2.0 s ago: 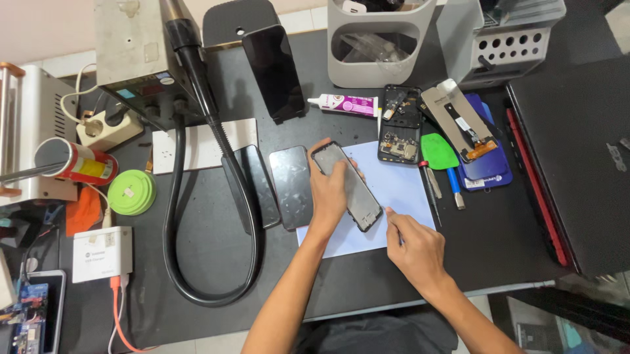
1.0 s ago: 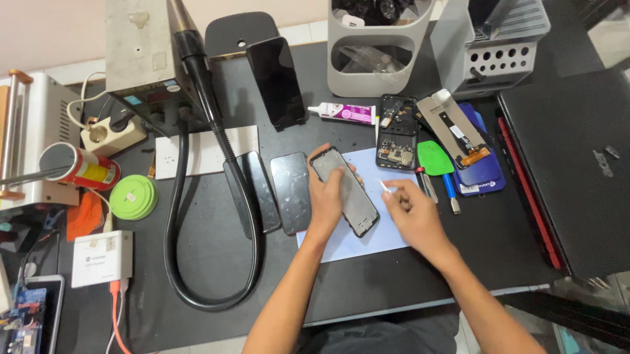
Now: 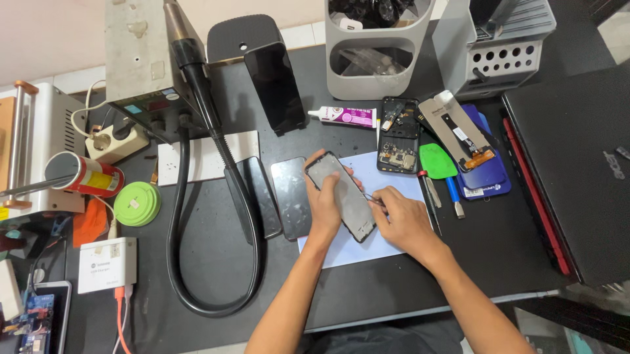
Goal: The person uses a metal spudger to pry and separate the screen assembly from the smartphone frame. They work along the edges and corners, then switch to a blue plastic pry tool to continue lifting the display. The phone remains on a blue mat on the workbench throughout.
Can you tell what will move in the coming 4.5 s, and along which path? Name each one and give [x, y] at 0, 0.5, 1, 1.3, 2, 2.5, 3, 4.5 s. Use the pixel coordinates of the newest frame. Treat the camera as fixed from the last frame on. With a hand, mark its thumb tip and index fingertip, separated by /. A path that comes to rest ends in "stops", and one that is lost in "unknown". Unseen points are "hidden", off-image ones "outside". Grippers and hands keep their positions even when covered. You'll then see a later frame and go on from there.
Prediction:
curved metal tweezers: [379, 204] [396, 196] [385, 197] [384, 197] [383, 201] [386, 198] [394, 194] [388, 197]
left hand: [335, 175]/[325, 152] [329, 174]/[321, 148] [339, 182]/[333, 152] [333, 180]/[325, 151] [333, 182]/[329, 152] [325, 180]/[315, 150] [316, 177]/[306, 149] [326, 178]/[313, 151]

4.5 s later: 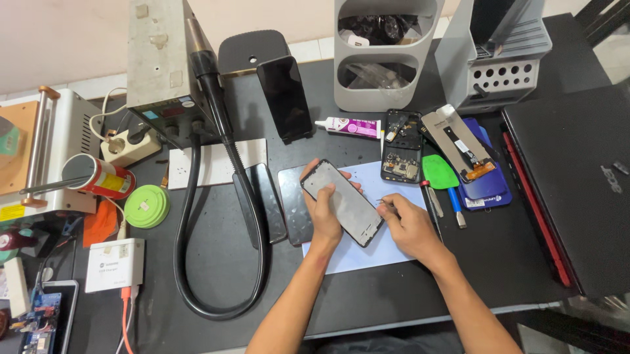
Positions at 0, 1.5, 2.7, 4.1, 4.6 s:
phone frame with grey metal plate: [343, 203] [357, 211] stops
curved metal tweezers: [391, 207] [395, 190] [394, 192] [410, 187] [392, 196]
left hand: [330, 186]/[319, 160] [350, 187]/[348, 163] [354, 190]/[352, 164] [347, 188]/[348, 162] [345, 189]/[342, 165]
right hand: [380, 207]/[384, 202] [373, 195]/[378, 188] [379, 190]/[377, 192] [393, 179]/[394, 195] [368, 199]/[373, 196]

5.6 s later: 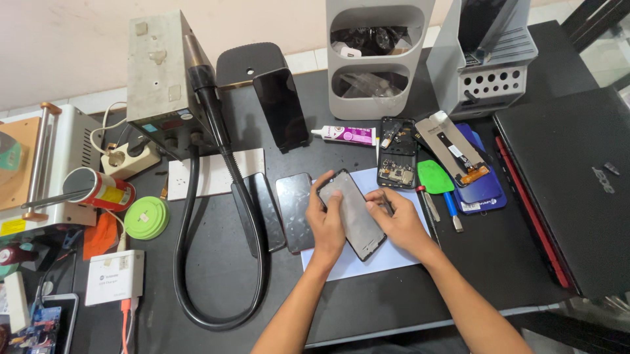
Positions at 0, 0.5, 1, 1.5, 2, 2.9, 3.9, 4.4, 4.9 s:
phone frame with grey metal plate: [351, 214] [360, 208] [356, 221] [364, 231] [370, 273] [374, 239] [371, 241] stops
curved metal tweezers: [386, 205] [394, 200] [386, 212] [411, 197] [384, 210] [407, 202] [395, 232] [394, 231] [399, 234]
left hand: [336, 194]/[333, 174] [314, 186]/[309, 162] [348, 231]/[358, 221] [348, 239]/[362, 226] [350, 285]/[363, 264] [355, 248]/[371, 232] [357, 252]/[371, 235] stops
right hand: [367, 206]/[365, 200] [375, 199]/[371, 198] [374, 209]/[373, 203] [392, 193]/[396, 193] [371, 243]/[389, 215] [399, 204]/[397, 188] [388, 229]/[387, 223] stops

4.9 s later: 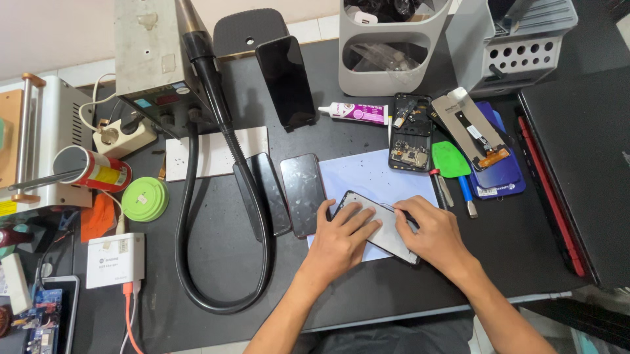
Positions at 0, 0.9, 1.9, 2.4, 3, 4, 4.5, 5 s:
curved metal tweezers: [408, 217] [399, 213] [379, 199] [399, 181] [406, 206] [392, 210] [391, 209] [398, 213]
right hand: [397, 212]/[397, 206] [393, 210]/[392, 206] [377, 201]/[377, 197] [392, 185]/[395, 184] [398, 213]/[397, 194] [387, 211]/[381, 197] [384, 208]/[379, 195] [391, 212]/[387, 199]

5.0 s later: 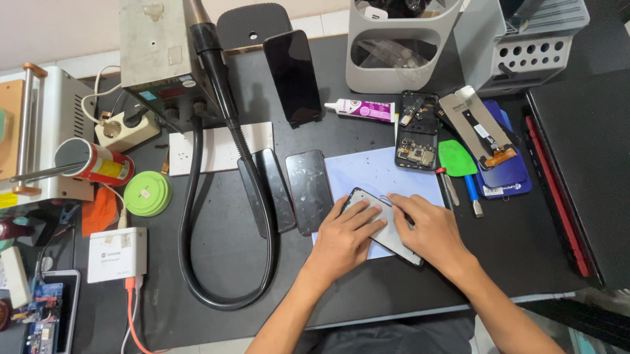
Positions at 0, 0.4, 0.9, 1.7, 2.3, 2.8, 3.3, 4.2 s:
curved metal tweezers: [402, 211] [390, 205] hidden hidden hidden hidden hidden hidden
right hand: [395, 210]/[390, 197] [387, 206]/[377, 189] [384, 201]/[373, 187] [389, 210]/[379, 192] [387, 205]/[381, 193] [382, 203]/[372, 188] [381, 202]/[372, 188] [390, 208]/[381, 194]

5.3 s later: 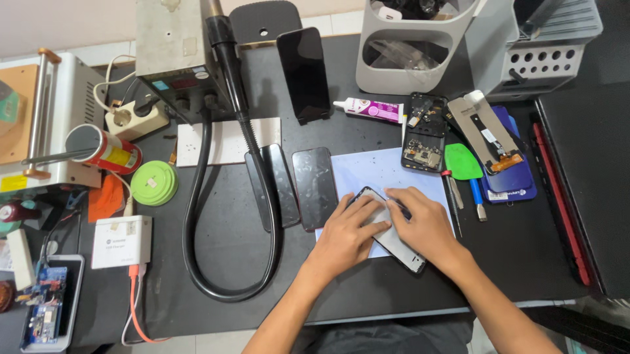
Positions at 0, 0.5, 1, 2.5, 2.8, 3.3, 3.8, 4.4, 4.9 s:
curved metal tweezers: [401, 206] hidden hidden [389, 201] [390, 202] [389, 203] [389, 203] [399, 206] [404, 203]
right hand: [391, 205]/[389, 192] [390, 211]/[380, 197] [387, 207]/[378, 193] [372, 195]/[384, 198] [373, 197]/[387, 197] [371, 196]/[386, 203] [371, 197]/[387, 204] [383, 198]/[399, 207] [392, 201]/[402, 200]

